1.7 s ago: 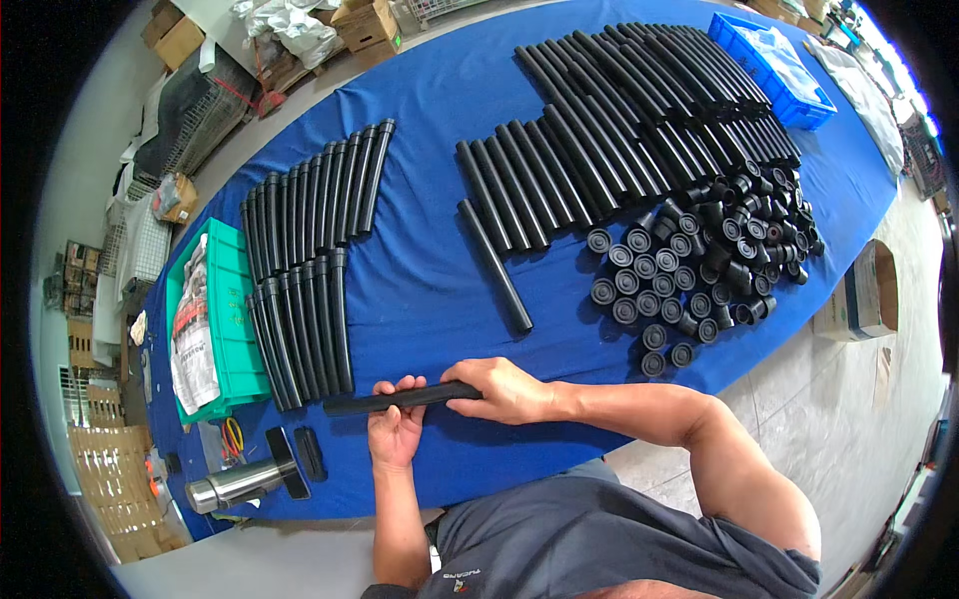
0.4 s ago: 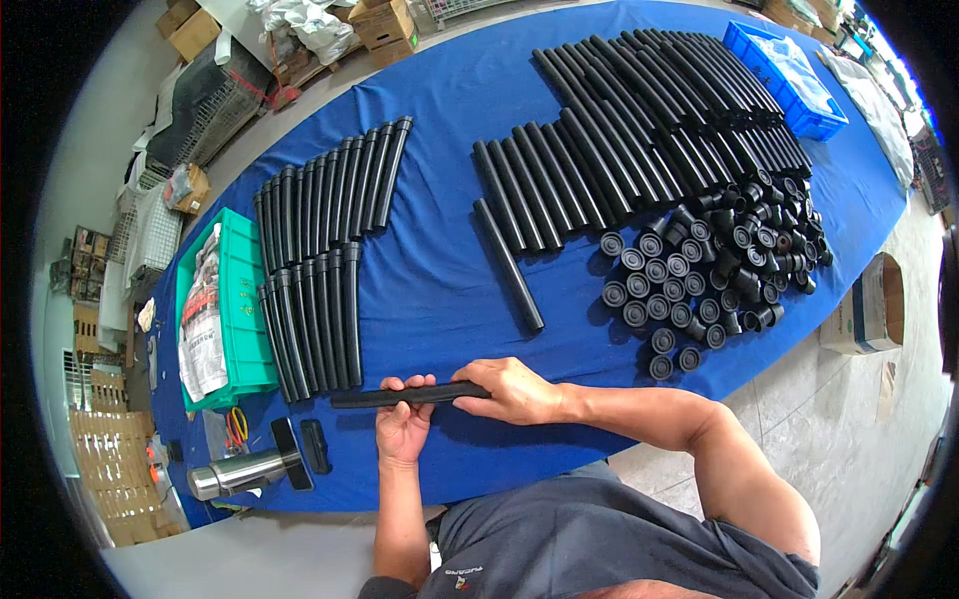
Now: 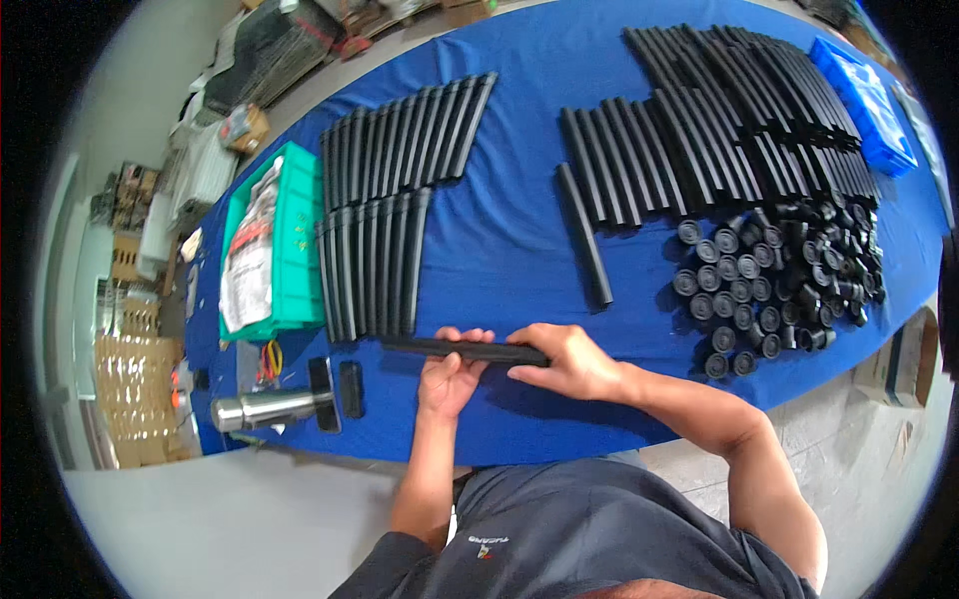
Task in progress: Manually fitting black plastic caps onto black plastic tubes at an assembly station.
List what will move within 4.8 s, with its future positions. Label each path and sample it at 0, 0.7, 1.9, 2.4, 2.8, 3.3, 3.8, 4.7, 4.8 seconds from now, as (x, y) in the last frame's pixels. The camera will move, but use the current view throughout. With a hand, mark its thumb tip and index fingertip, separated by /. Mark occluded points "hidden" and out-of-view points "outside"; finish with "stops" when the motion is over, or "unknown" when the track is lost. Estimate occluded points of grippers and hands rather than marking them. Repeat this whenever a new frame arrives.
right hand: (517, 372)/(512, 346) (519, 365)/(514, 346) (516, 360)/(515, 328) (519, 361)/(521, 342) (519, 355)/(517, 325) (525, 364)/(522, 343) (517, 361)/(514, 333) (514, 377)/(508, 342) (515, 369)/(511, 327)

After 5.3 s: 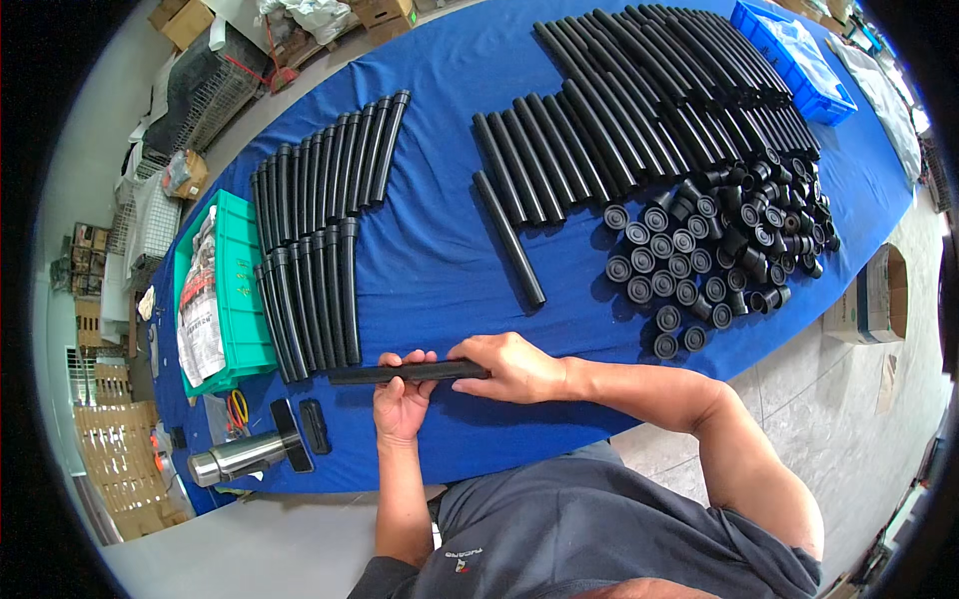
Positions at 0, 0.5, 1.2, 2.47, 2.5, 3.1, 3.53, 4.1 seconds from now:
black plastic tube with cap: (411, 371) (410, 370) (411, 371) (415, 364) (414, 367) (421, 386) (306, 198) (403, 134)
left hand: (397, 381)/(395, 359) (397, 380)/(394, 358) (397, 383)/(393, 359) (405, 377)/(404, 349) (409, 374)/(408, 344) (435, 396)/(430, 370) (317, 215)/(302, 210) (410, 128)/(402, 129)
right hand: (462, 387)/(455, 355) (462, 383)/(454, 351) (462, 387)/(456, 357) (463, 373)/(459, 355) (465, 369)/(459, 354) (471, 366)/(460, 358) (461, 369)/(451, 328) (461, 374)/(450, 350)

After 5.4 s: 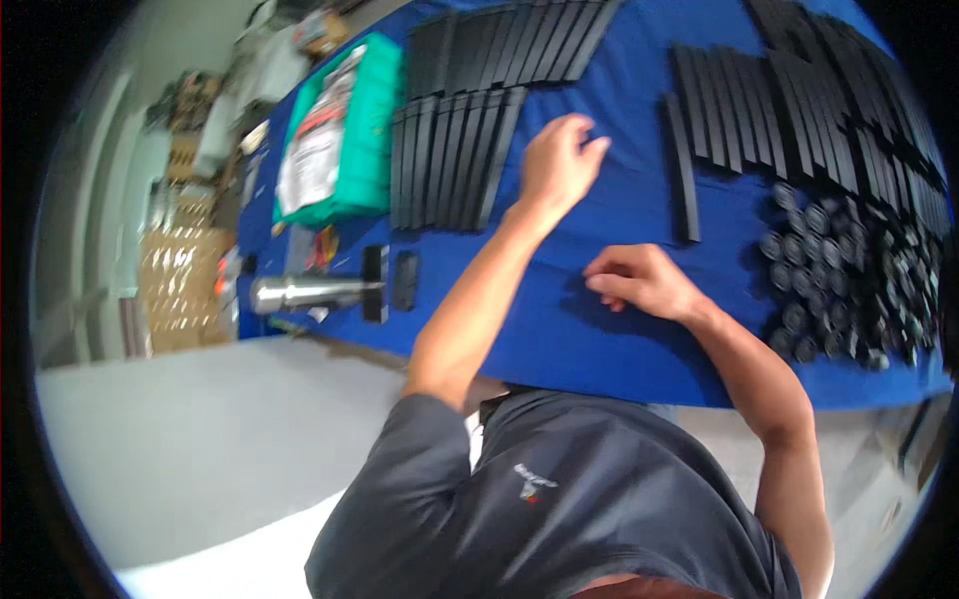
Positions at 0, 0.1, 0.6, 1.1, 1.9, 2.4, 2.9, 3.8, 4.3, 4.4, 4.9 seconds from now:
black plastic tube: (683, 166) (683, 166) (678, 161) (575, 188) (595, 191) (595, 191) (595, 191) (569, 186) (579, 279) (571, 302) (563, 324)
black plastic cap: (781, 343) (781, 343) (781, 343) (781, 343) (781, 343) (769, 315) (755, 285) (650, 186) stops
left hand: (603, 141)/(586, 125) (601, 185)/(593, 167) (695, 212)/(687, 189) (579, 232)/(573, 217) (777, 295)/(794, 284) (754, 344)/(776, 335) (747, 297)/(768, 264) (585, 206)/(550, 157) (547, 306)/(544, 275) (551, 333)/(548, 300) (542, 336)/(547, 321)
right hand: (593, 283)/(589, 281) (583, 306)/(587, 303) (580, 340)/(599, 327) (569, 336)/(582, 323) (548, 329)/(552, 310) (575, 336)/(579, 319) (577, 333)/(582, 316) (580, 311)/(590, 307) (583, 299)/(568, 235) (577, 328)/(543, 276) (585, 346)/(550, 325)

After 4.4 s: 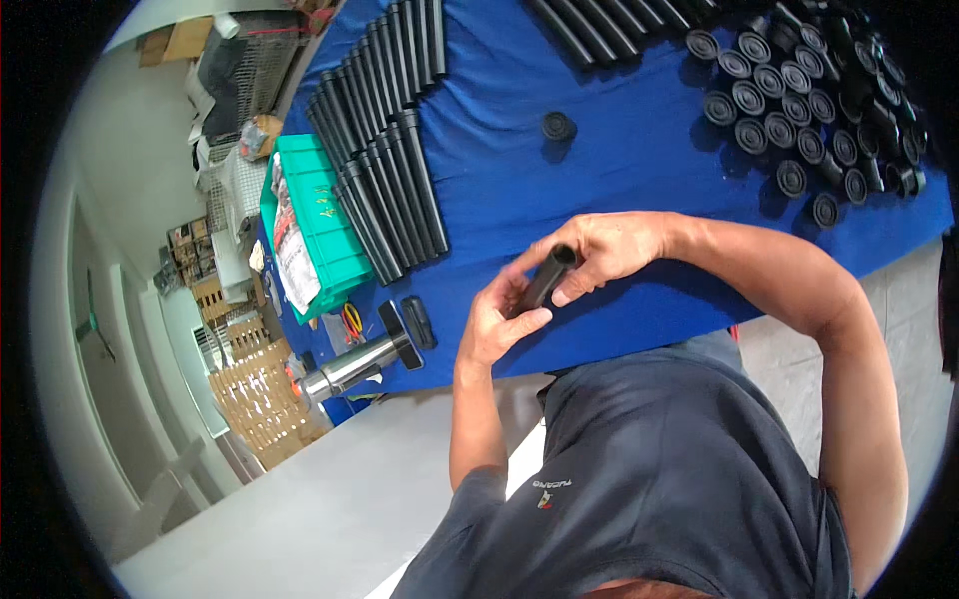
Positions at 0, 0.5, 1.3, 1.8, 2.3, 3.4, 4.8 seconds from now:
black plastic tube: (544, 282) (546, 307) (496, 271) (528, 282) (553, 312) (471, 296) (469, 193)
black plastic cap: (556, 126) (556, 126) (556, 126) (556, 126) (556, 126) (566, 129) (564, 149)
left hand: (549, 315)/(538, 283) (535, 325)/(545, 303) (479, 284)/(491, 259) (545, 285)/(526, 258) (544, 340)/(550, 291) (443, 297)/(473, 256) (506, 173)/(496, 163)
right hand: (559, 305)/(508, 270) (572, 320)/(534, 313) (563, 300)/(519, 264) (583, 282)/(549, 260) (582, 318)/(534, 316) (590, 154)/(551, 128) (565, 161)/(554, 141)

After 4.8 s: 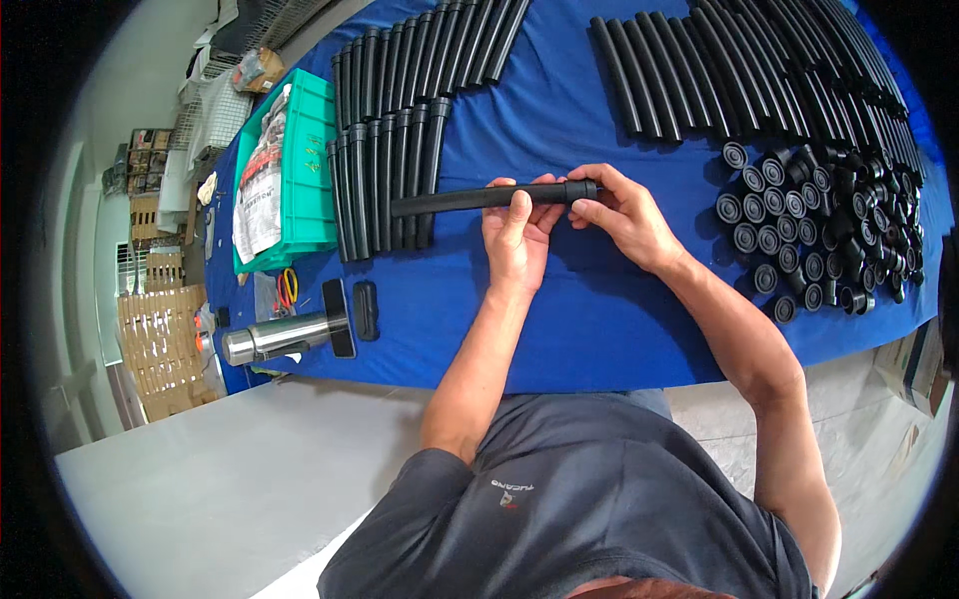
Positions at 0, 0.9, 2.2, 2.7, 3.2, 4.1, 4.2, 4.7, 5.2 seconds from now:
black plastic tube: (489, 196) (502, 175) (507, 184) (506, 179) (511, 180) (528, 172) (523, 178) (535, 172) (524, 176)
black plastic cap: (583, 190) (600, 194) (585, 203) hidden hidden hidden hidden hidden (605, 201)
left hand: (519, 191)/(510, 179) (529, 182)/(526, 161) (498, 186)/(499, 166) (504, 181)/(504, 159) (513, 187)/(514, 161) (511, 164)/(529, 152) (503, 167)/(521, 158) (510, 162)/(529, 152) (501, 165)/(517, 156)
right hand: (576, 201)/(571, 180) (573, 205)/(583, 178) (558, 209)/(561, 194) (561, 217)/(567, 192) (569, 219)/(579, 196) (574, 203)/(585, 182) stops

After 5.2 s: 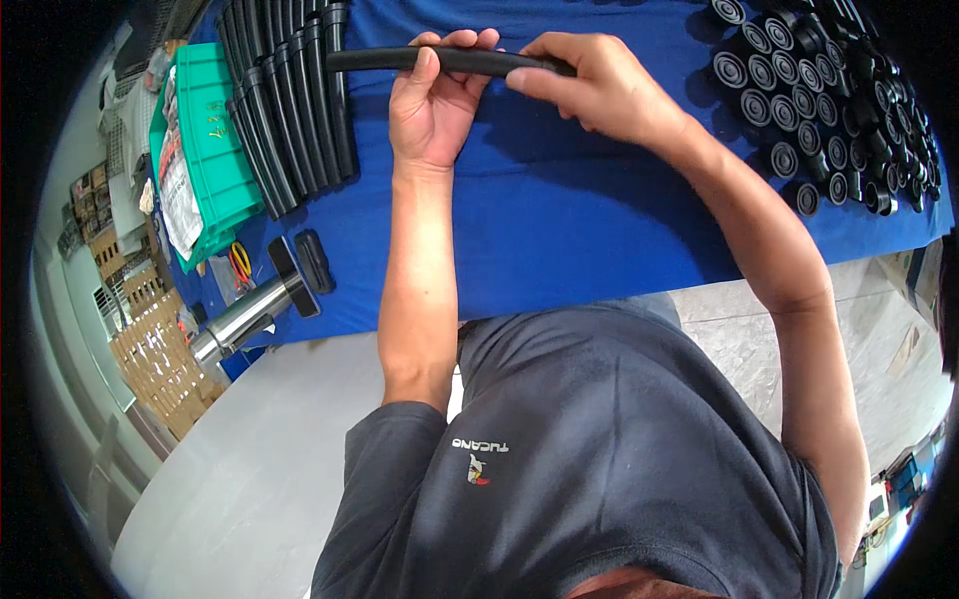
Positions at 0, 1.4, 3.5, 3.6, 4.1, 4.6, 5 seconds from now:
right hand: (525, 81)/(524, 49) (523, 74)/(535, 48) (528, 75)/(545, 53) (523, 79)/(544, 57) (525, 78)/(537, 80) (521, 72)/(535, 49) (525, 80)/(546, 68)

